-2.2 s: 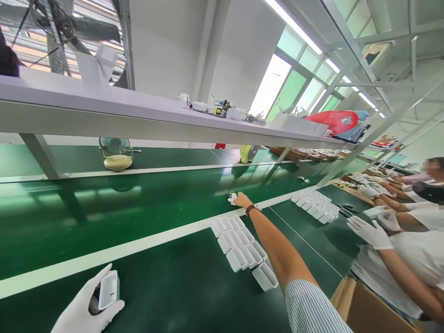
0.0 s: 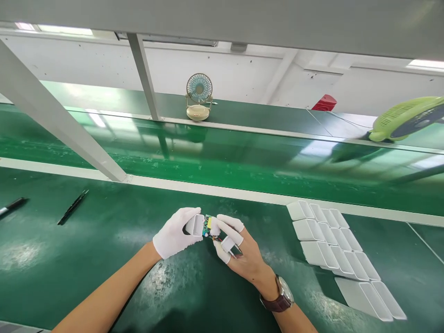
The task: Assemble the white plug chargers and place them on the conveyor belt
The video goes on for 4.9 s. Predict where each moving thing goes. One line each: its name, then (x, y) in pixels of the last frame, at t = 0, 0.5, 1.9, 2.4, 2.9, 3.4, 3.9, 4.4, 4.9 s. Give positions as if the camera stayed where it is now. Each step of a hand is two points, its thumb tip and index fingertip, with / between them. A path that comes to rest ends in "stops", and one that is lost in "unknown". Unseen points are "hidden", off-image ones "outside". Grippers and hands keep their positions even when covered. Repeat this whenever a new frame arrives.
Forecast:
circuit board with white plug cap: (219, 234) (213, 236) (210, 238) (211, 238) (195, 217) (196, 216) (197, 218) (197, 223) (198, 223)
left hand: (198, 233)/(199, 209) (199, 234)/(202, 212) (202, 236)/(203, 217) (203, 236)/(204, 217) (196, 227)/(198, 217) (195, 222)/(199, 212) (195, 232)/(198, 205) (197, 240)/(195, 202) (196, 227)/(200, 210)
right hand: (221, 239)/(217, 221) (217, 243)/(211, 224) (215, 244)/(206, 226) (211, 242)/(205, 223) (209, 238)/(204, 220) (206, 233)/(198, 227) (205, 232)/(196, 225) (205, 232)/(195, 223) (211, 234)/(210, 224)

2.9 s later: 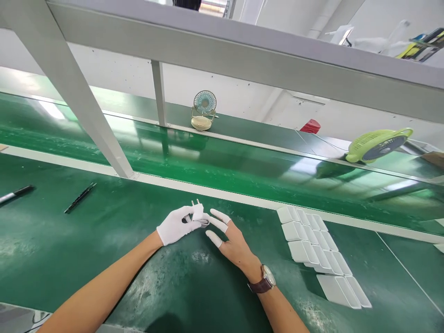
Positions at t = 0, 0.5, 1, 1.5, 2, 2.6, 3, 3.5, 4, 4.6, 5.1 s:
left hand: (199, 222)/(200, 214) (199, 217)/(202, 209) (198, 226)/(201, 203) (198, 234)/(199, 199) (199, 222)/(202, 208) (198, 221)/(202, 208) (198, 221)/(202, 209) (199, 222)/(203, 212) stops
right hand: (210, 232)/(207, 214) (207, 228)/(201, 221) (207, 227)/(199, 219) (207, 227)/(199, 218) (212, 228)/(212, 219) (209, 227)/(208, 218) (208, 226)/(209, 219) (209, 228)/(207, 216) (212, 230)/(211, 219) (211, 230)/(210, 220) (212, 228)/(213, 225)

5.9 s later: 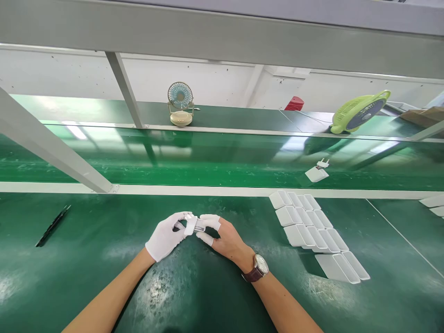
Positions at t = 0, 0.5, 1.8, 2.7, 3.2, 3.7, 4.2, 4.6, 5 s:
white charger shell: (196, 227) (197, 222) (196, 225) (197, 224) (199, 217) (171, 226) (165, 229) stops
circuit board with white plug cap: (191, 224) (206, 207) (193, 215) (195, 214) (196, 210) (174, 213) (165, 217) stops
black tweezers: (53, 226) (53, 226) (53, 226) (184, 252) (233, 216) (210, 223) (196, 225) (196, 228) (205, 222)
left hand: (188, 227)/(191, 217) (194, 232)/(191, 210) (171, 220)/(171, 205) (167, 248)/(163, 257) (209, 220)/(193, 198) (168, 205)/(176, 206) (163, 209)/(167, 212) stops
right hand: (200, 233)/(196, 223) (203, 219)/(198, 213) (200, 230)/(204, 214) (184, 264)/(175, 251) (237, 227)/(232, 210) (203, 235)/(194, 228) (180, 232)/(170, 228) (179, 233)/(168, 229) (187, 227)/(182, 225)

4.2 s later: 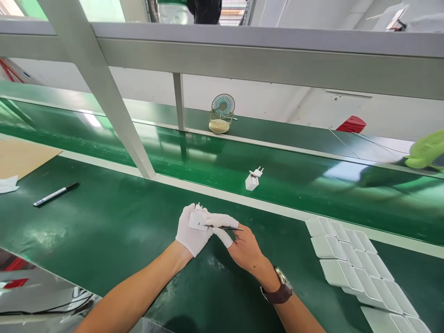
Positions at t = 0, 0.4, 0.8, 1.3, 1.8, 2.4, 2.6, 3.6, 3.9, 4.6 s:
black tweezers: (222, 227) (221, 229) (233, 226) (226, 225) (219, 228) (218, 227) (217, 227) (219, 228) (219, 231) (216, 227)
left hand: (198, 203)/(201, 206) (197, 203)/(201, 207) (198, 204)/(201, 209) (199, 203)/(202, 207) (198, 205)/(201, 208) (203, 208)/(201, 213) (204, 209)/(202, 212) (202, 207)/(200, 212) (203, 210)/(201, 214) (203, 210)/(200, 218)
right hand: (214, 226)/(206, 220) (213, 227)/(204, 221) (222, 223)/(217, 220) (219, 227)/(213, 220) (214, 230)/(206, 223) (213, 229)/(202, 223) (213, 228)/(202, 225) stops

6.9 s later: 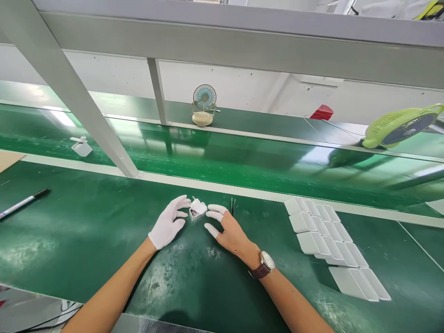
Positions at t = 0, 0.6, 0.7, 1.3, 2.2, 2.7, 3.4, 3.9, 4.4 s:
white charger shell: (198, 212) (193, 217) (192, 217) (196, 218) (199, 224) (191, 220) (183, 209) (186, 214) (189, 217)
circuit board with white plug cap: (197, 204) (190, 213) (189, 213) (196, 208) (197, 207) (198, 206) (182, 198) (186, 204) (188, 207)
black tweezers: (232, 208) (232, 208) (232, 208) (232, 208) (232, 208) (232, 208) (232, 209) (223, 226) (218, 229)
left hand: (188, 218)/(188, 196) (186, 205)/(188, 206) (185, 203)/(187, 205) (188, 210)/(187, 199) (203, 231)/(197, 210) (199, 223)/(190, 201) (172, 190)/(182, 196) (180, 195)/(187, 203) (183, 197)/(190, 207)
right hand: (208, 224)/(204, 215) (199, 225)/(190, 220) (199, 226)/(189, 222) (201, 219)/(197, 214) (202, 217)/(193, 217) (203, 225)/(197, 217) (230, 212)/(227, 199) (214, 227)/(209, 220) (210, 229)/(203, 224)

